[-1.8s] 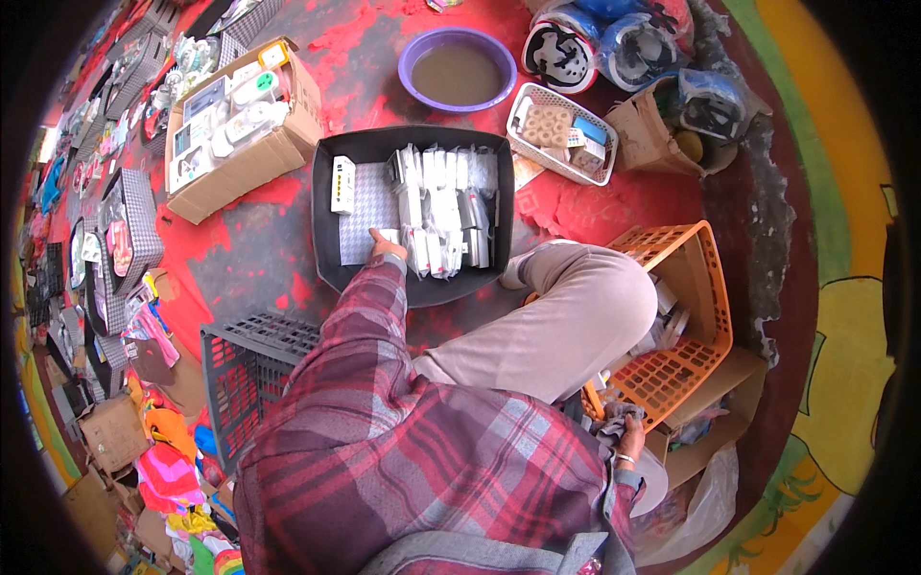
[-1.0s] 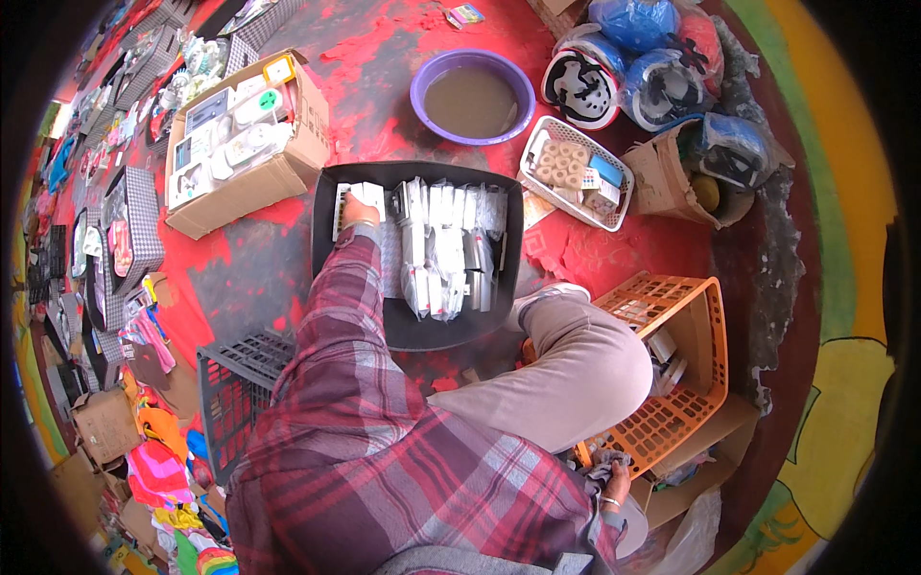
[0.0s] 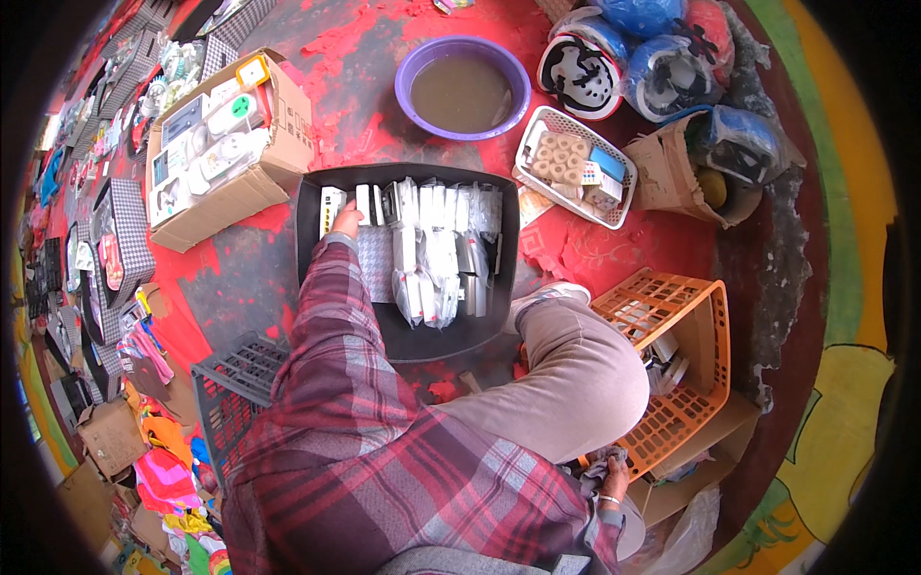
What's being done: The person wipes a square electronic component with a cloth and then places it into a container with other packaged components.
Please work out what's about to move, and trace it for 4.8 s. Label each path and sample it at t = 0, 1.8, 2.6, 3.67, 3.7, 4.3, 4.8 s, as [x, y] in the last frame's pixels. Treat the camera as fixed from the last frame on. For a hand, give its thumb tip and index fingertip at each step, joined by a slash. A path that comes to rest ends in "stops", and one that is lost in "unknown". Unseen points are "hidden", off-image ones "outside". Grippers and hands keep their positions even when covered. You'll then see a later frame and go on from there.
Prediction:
white router with yellow ports: [331, 210] [331, 210] [340, 205] [352, 197] [350, 197] [342, 208] [342, 279]
left hand: [360, 216]/[364, 196] [365, 223]/[366, 212] [343, 221]/[326, 208] [349, 203]/[349, 195] [347, 204]/[347, 196] [346, 216]/[329, 200] [386, 259]/[383, 256]
right hand: [611, 457]/[613, 448] [616, 453]/[616, 442] [613, 450]/[614, 441] [617, 447]/[618, 438] [618, 445]/[618, 436] [633, 454]/[633, 445] [628, 457]/[625, 448]

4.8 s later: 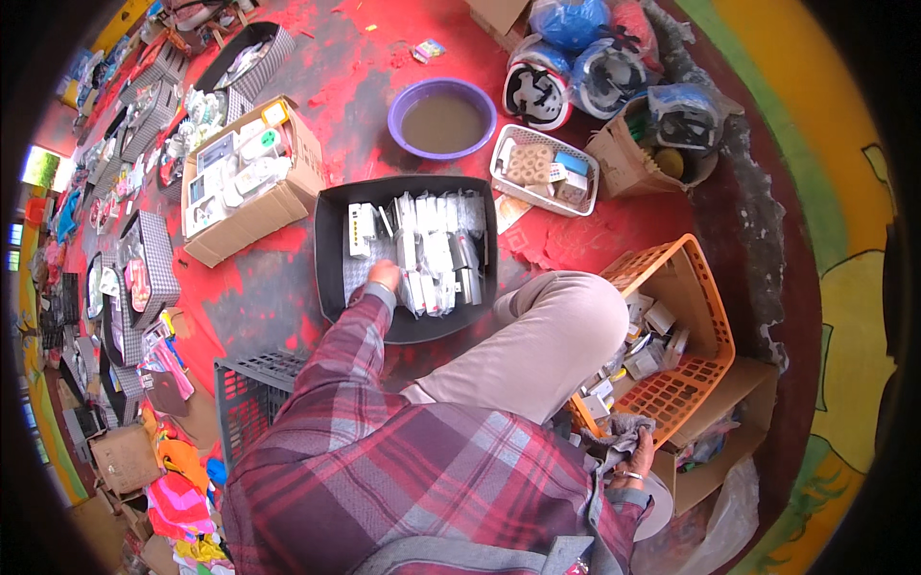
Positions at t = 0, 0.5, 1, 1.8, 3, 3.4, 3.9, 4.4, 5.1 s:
grey cloth: [622, 436] [626, 459] [616, 446] [622, 454] [617, 446] [617, 444] [612, 428] stops
white square electronic component: [368, 221] [368, 221] [368, 221] [368, 221] [368, 221] [368, 221] [368, 221] [377, 237] [362, 239]
white router with yellow ports: [357, 230] [357, 230] [357, 230] [357, 230] [357, 230] [361, 242] [365, 255] stops
left hand: [400, 265]/[397, 265] [484, 326]/[477, 316] [471, 342]/[463, 336] [340, 294]/[315, 288] [380, 334]/[387, 347] [374, 264]/[353, 251] [353, 276]/[350, 273] [373, 246]/[363, 250] [377, 265]/[359, 244]
right hand: [643, 431]/[639, 424] [663, 446]/[649, 437] [651, 430]/[638, 427] [651, 434]/[641, 427] [643, 428]/[633, 424] [641, 423]/[628, 419] [632, 399]/[618, 397] stops

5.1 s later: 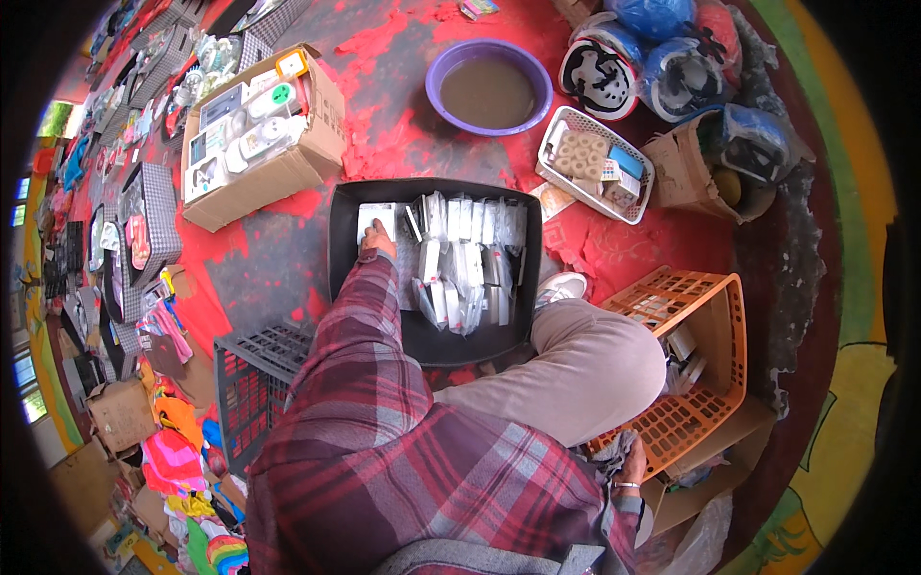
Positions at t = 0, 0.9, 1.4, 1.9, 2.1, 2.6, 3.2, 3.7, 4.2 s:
blue component in plastic wrap: [424, 300] [424, 300] [424, 300] [424, 300] [423, 299] [398, 296] [378, 281] [375, 285] [384, 306]
left hand: [391, 244]/[372, 220] [361, 224]/[360, 216] [366, 239]/[360, 234] [401, 264]/[392, 263] [430, 292]/[414, 284] [387, 287]/[373, 277] [373, 272]/[360, 255] [396, 275]/[389, 256] [423, 261]/[414, 253]

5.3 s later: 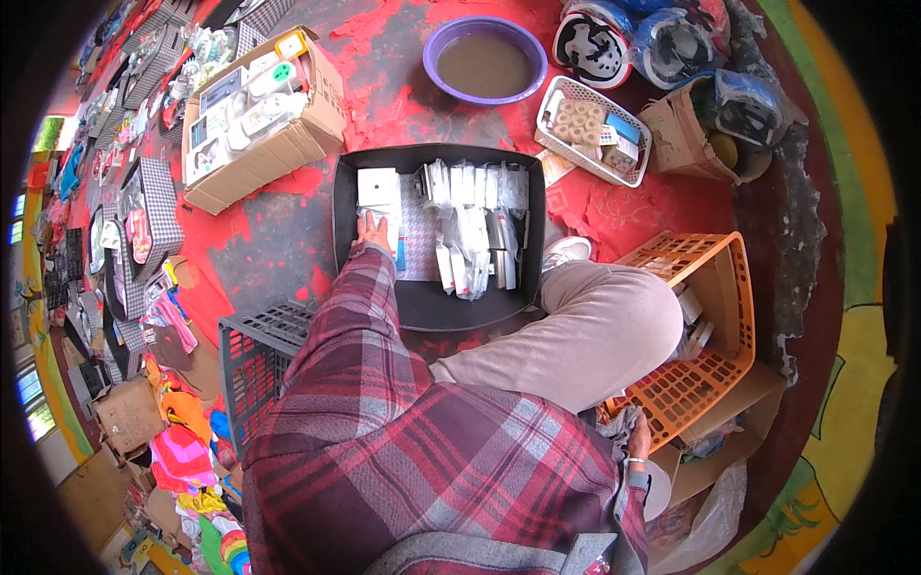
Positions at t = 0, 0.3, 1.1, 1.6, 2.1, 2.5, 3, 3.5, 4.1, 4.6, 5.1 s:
small white box with red edge: [445, 269] [445, 269] [445, 269] [445, 269] [438, 264] [427, 268] [388, 270] [392, 271] hidden hidden hidden
left hand: [388, 253]/[382, 215] [386, 245]/[384, 217] [412, 293]/[412, 284] [434, 270]/[424, 260] [438, 252]/[421, 236] [416, 254]/[414, 251] [377, 257]/[383, 246] [398, 284]/[406, 263] [401, 293]/[416, 260] [431, 280]/[436, 249] [437, 273]/[440, 249]

